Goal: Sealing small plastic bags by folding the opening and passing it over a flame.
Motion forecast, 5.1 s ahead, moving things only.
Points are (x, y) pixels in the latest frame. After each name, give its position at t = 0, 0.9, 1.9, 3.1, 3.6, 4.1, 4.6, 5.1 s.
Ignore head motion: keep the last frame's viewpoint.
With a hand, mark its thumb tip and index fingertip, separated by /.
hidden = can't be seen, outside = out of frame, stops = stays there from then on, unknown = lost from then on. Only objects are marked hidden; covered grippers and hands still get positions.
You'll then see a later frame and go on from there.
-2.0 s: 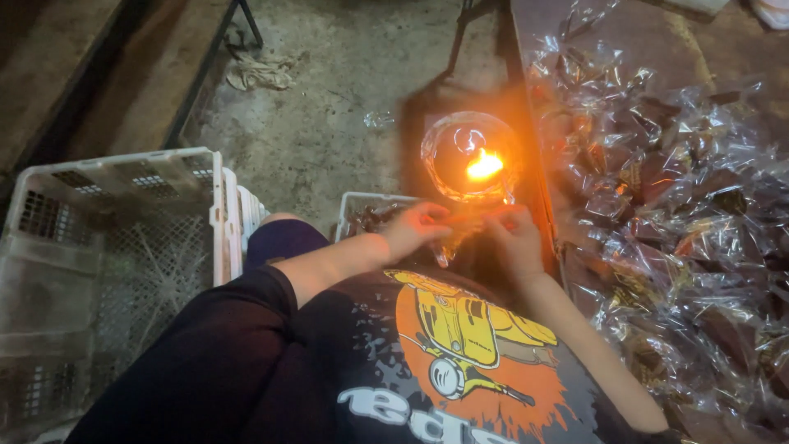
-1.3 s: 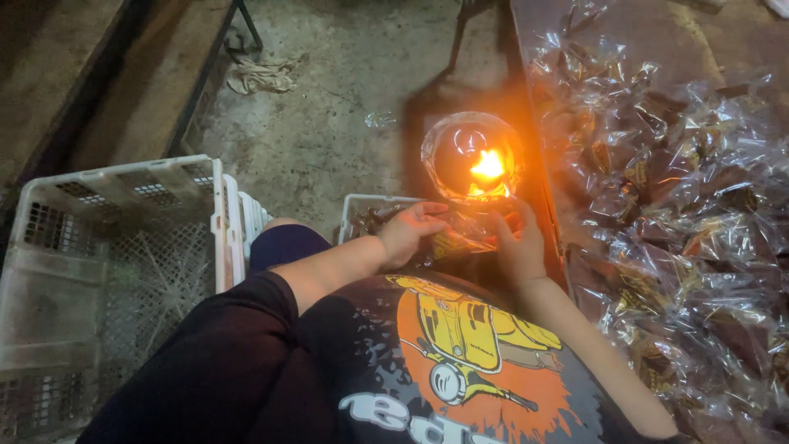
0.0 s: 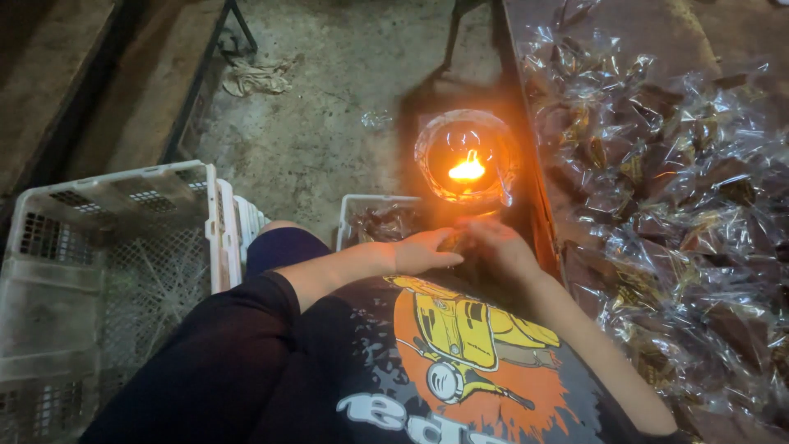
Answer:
small clear bag with brown contents: hidden hidden (587, 186) (454, 214) (463, 232) (455, 223) (460, 220) (450, 229)
left hand: (465, 261)/(460, 241) (469, 228)/(466, 221) (434, 242)/(424, 231) (438, 215)/(433, 204) (458, 231)/(452, 219) (444, 219)/(443, 202) (443, 214)/(435, 201) (445, 223)/(442, 216)
right hand: (492, 211)/(490, 207) (468, 224)/(432, 223) (562, 203)/(598, 188) (474, 217)/(480, 219) (464, 224)/(474, 213) (472, 211)/(474, 211) (478, 211)/(485, 214) (461, 222)/(456, 228)

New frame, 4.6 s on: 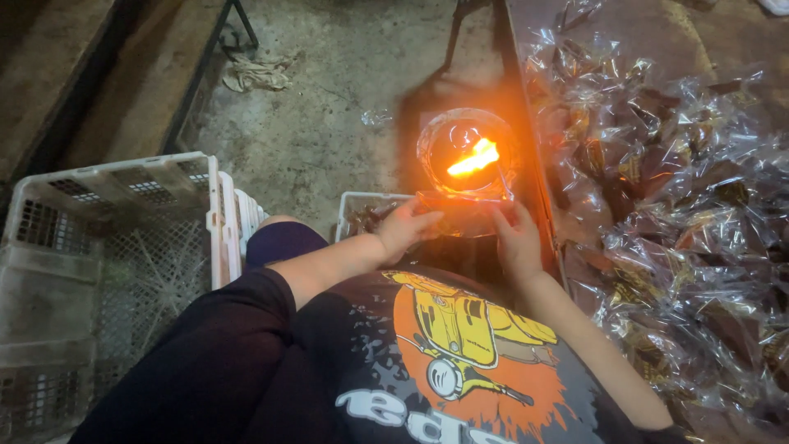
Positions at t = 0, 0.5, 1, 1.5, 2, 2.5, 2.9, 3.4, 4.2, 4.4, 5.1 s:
small clear bag with brown contents: (461, 217) (451, 226) (458, 234) (465, 239) (459, 206) (469, 237) (461, 240) hidden hidden hidden hidden
small clear bag with brown contents: hidden hidden hidden hidden hidden hidden hidden (580, 167) (450, 221) (453, 227) (462, 239)
left hand: (444, 211)/(437, 199) (446, 220)/(444, 214) (444, 221)/(438, 223) (463, 258)/(460, 224) (470, 199)/(471, 213) (475, 238)/(465, 234) (458, 230)/(452, 208) (447, 233)/(440, 225) (456, 215)/(444, 210) (449, 212)/(445, 211) (452, 226)/(447, 226)
right hand: (480, 209)/(486, 211) (462, 219)/(458, 225) (478, 215)/(495, 194) (455, 220)/(456, 234) (513, 203)/(509, 205) (479, 218)/(480, 218) (488, 211)/(491, 216) (576, 193)/(590, 182) (479, 223)/(478, 227) (470, 224)/(472, 220) (473, 219)/(503, 185)

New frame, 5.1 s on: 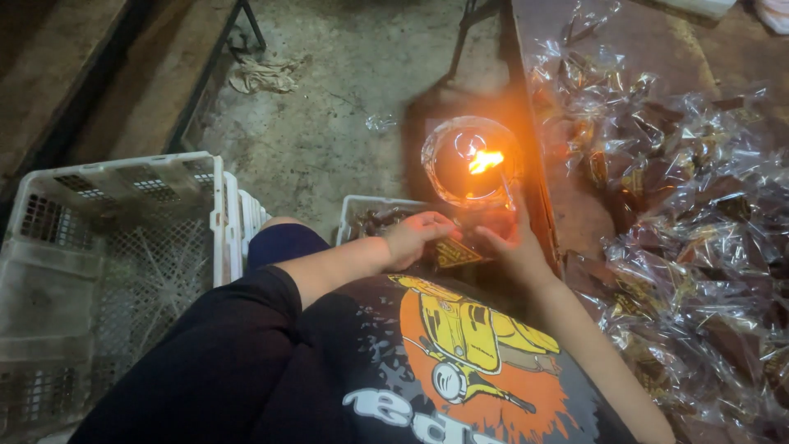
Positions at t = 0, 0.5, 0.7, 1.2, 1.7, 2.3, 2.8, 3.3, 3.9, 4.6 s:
white perforated plastic crate: (111, 292) (111, 292) (111, 292) (111, 292) (111, 292) (111, 292) (110, 272) (101, 281) (106, 273) (105, 280)
small clear bag with brown contents: (464, 242) (467, 239) (466, 231) (457, 211) (470, 231) (425, 220) hidden hidden hidden hidden
left hand: (454, 228)/(449, 228) (462, 243)/(458, 219) (474, 266)/(462, 233) (461, 215)/(465, 226) (475, 236)/(466, 247) (429, 209)/(411, 186) (254, 219)/(230, 170) (224, 218)/(213, 196) (221, 215)/(211, 193) (221, 208)/(213, 188)
right hand: (475, 222)/(506, 188) (484, 222)/(486, 236) (500, 213)/(496, 208) (516, 205)/(518, 197) (485, 213)/(480, 212) (502, 211)/(503, 208) (498, 216)/(500, 204) (717, 190)/(761, 189) (574, 217)/(592, 203) (663, 220)/(690, 217)

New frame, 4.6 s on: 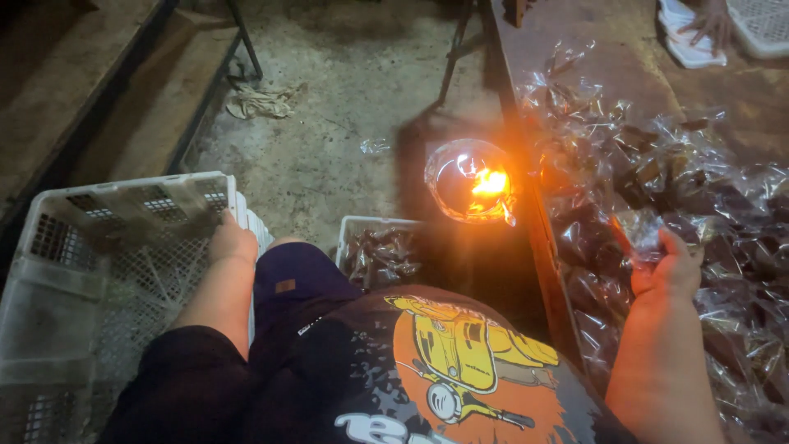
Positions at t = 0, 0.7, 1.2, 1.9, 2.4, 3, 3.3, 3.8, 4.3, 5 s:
small clear bag with brown contents: (640, 234) (598, 211) (476, 241) (475, 257) (459, 245) (475, 257) (461, 228) (481, 239) (468, 268) hidden
left hand: (233, 231)/(224, 211) (380, 196)/(389, 197) (456, 250)/(449, 220) (457, 243)/(451, 244) (449, 227)/(444, 234) (485, 280)/(477, 260) (468, 235)/(472, 243) (478, 254)/(474, 253) (469, 262)/(463, 227) (460, 256)/(450, 232)
right hand: (655, 235)/(679, 233) (625, 208)/(632, 219) (500, 233)/(501, 239) (500, 231)/(502, 226) (478, 244)/(483, 246) (475, 245)/(475, 246) (530, 218)/(523, 213) (501, 228)/(494, 227) (482, 248)/(492, 256) (541, 227)/(562, 208)

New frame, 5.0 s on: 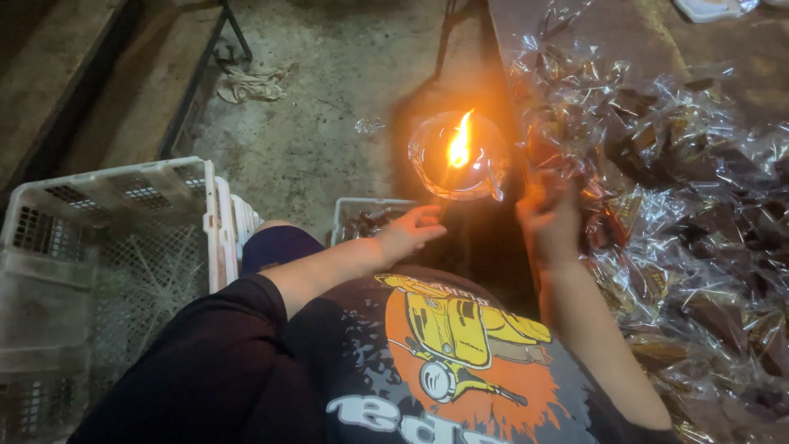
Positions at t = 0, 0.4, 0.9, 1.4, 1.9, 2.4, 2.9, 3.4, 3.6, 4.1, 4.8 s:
small clear bag with brown contents: (550, 187) (460, 220) (458, 217) (450, 223) (455, 228) (450, 200) (462, 223) (452, 243) (428, 234) hidden hidden
small clear bag with brown contents: hidden hidden hidden hidden hidden hidden hidden hidden hidden (617, 193) (436, 230)
left hand: (443, 233)/(435, 209) (447, 230)/(438, 206) (448, 228)/(441, 205) (437, 214)/(434, 213) (464, 257)/(454, 235) (455, 197)/(459, 211) (470, 240)/(464, 228) (451, 228)/(453, 222) (433, 222)/(420, 216) (443, 228)/(442, 223) (438, 224)/(430, 224)
right hand: (527, 200)/(547, 179) (477, 217)/(491, 189) (472, 214)/(489, 191) (465, 216)/(468, 220) (489, 208)/(489, 204) (527, 192)/(515, 184) (493, 203)/(489, 200) (471, 217)/(470, 230) (535, 193)/(544, 189) (590, 193)/(624, 173) (446, 232)/(451, 222)

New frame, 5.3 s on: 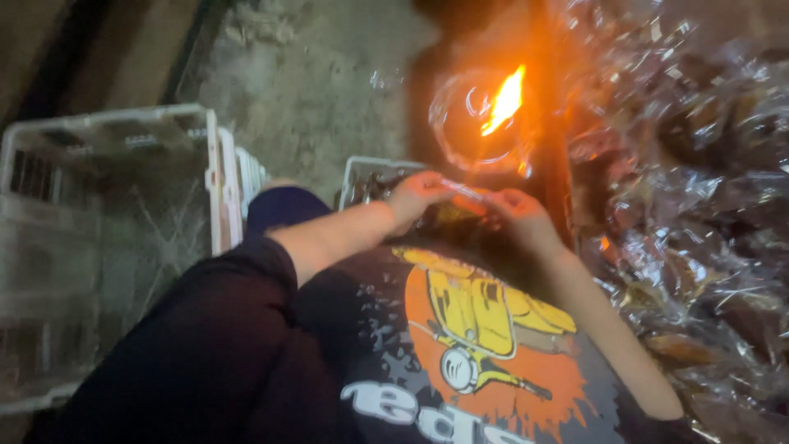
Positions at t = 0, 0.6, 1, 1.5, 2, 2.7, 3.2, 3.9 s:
small clear bag with brown contents: (461, 202) (475, 214) (482, 204) (473, 173) (472, 207) hidden hidden hidden
small clear bag with brown contents: hidden hidden hidden hidden hidden (611, 164) (611, 179) (479, 195)
left hand: (455, 194)/(449, 187) (477, 239)/(474, 216) (483, 230)/(473, 212) (484, 180)/(478, 203) (476, 213)/(467, 176) (453, 218)/(450, 209) (454, 220)/(452, 212) (462, 208)/(468, 180)
right hand: (487, 202)/(490, 214) (502, 193)/(501, 192) (539, 177)/(534, 174) (529, 181)/(520, 177) (462, 205)/(467, 218) (618, 181)/(646, 164) (625, 181)/(635, 177) (477, 201)/(486, 190)

